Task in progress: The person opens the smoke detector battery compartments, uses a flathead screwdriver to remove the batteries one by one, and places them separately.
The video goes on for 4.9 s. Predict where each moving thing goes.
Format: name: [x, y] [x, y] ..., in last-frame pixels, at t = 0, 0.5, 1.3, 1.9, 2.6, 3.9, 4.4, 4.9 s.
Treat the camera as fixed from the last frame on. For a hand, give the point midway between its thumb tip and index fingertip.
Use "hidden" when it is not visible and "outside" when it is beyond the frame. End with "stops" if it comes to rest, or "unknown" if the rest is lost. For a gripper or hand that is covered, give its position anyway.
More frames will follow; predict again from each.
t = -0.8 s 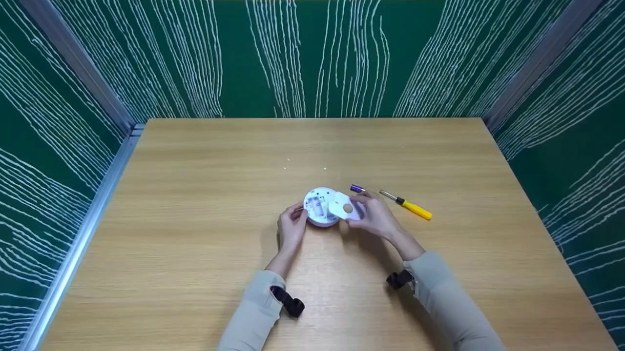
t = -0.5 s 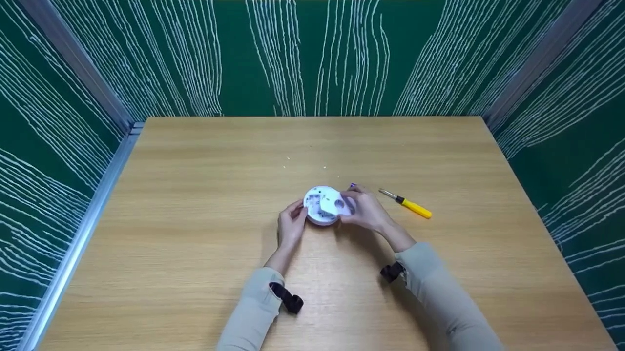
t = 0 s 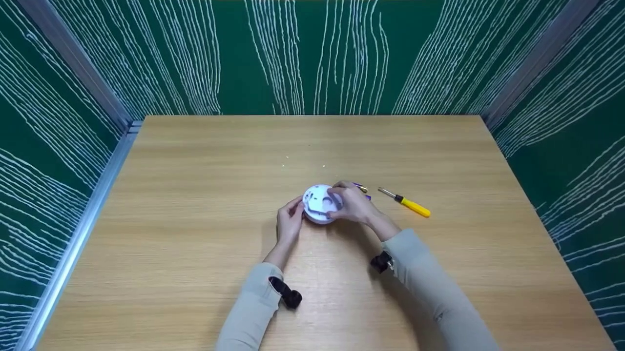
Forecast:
right hand: [340, 201] [336, 202] [336, 202] [343, 193] [347, 190] [348, 194] [348, 194] [351, 190]

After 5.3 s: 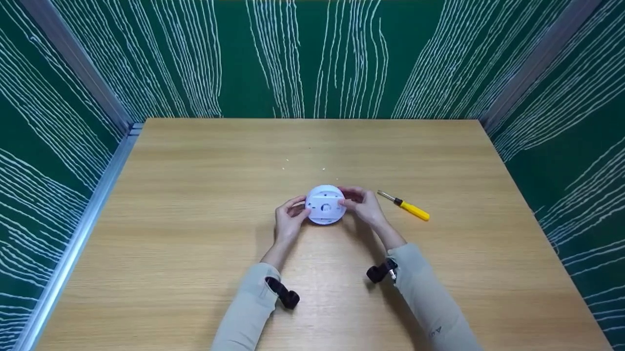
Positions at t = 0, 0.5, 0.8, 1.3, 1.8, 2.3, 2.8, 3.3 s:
white round smoke detector: [325, 205] [327, 205] [327, 207] [328, 210] [329, 215] [329, 221] [330, 215] [328, 210]
left hand: [320, 202] [322, 203] [324, 205] [325, 207] [327, 213] [327, 220] [329, 215] [331, 210]
right hand: [352, 193] [354, 198] [356, 202] [357, 208] [358, 213] [358, 217] [356, 214] [355, 211]

